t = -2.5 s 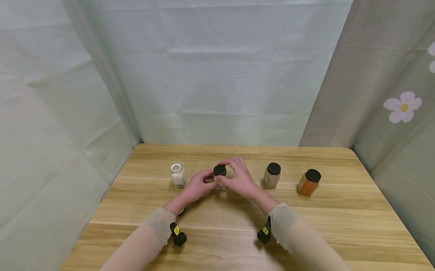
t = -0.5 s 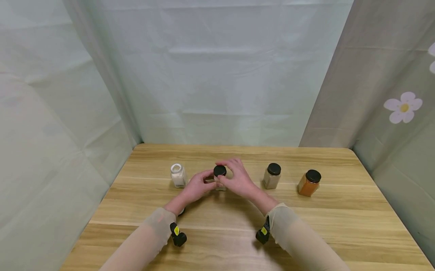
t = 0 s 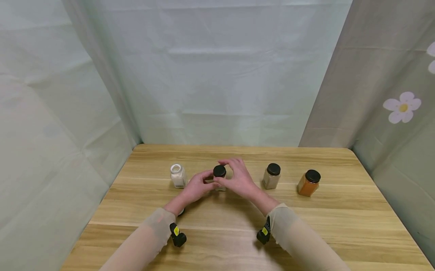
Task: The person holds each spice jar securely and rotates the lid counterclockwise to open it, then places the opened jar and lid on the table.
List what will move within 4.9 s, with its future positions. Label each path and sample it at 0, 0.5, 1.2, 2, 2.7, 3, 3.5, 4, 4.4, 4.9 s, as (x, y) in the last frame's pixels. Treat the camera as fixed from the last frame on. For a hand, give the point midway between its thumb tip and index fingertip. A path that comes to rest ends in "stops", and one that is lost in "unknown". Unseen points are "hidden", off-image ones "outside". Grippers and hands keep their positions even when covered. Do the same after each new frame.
black lid of the beige spice jar: (220, 171) (220, 171) (219, 171) (219, 171) (219, 171) (220, 171) (219, 169) (221, 169) (224, 170) (229, 181)
right hand: (209, 171) (209, 172) (209, 170) (210, 172) (209, 171) (209, 171) (209, 169) (211, 168) (213, 170) (220, 182)

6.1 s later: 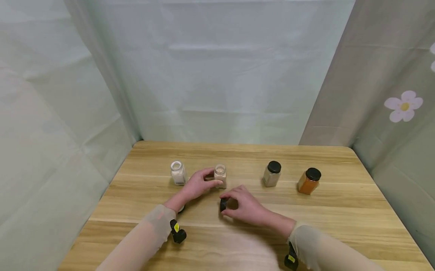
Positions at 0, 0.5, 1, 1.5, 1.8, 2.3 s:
left hand: (214, 176) (215, 176) (214, 177) (212, 172) (211, 169) (209, 156)
right hand: (213, 206) (210, 207) (213, 208) (214, 208) (214, 206) (228, 196)

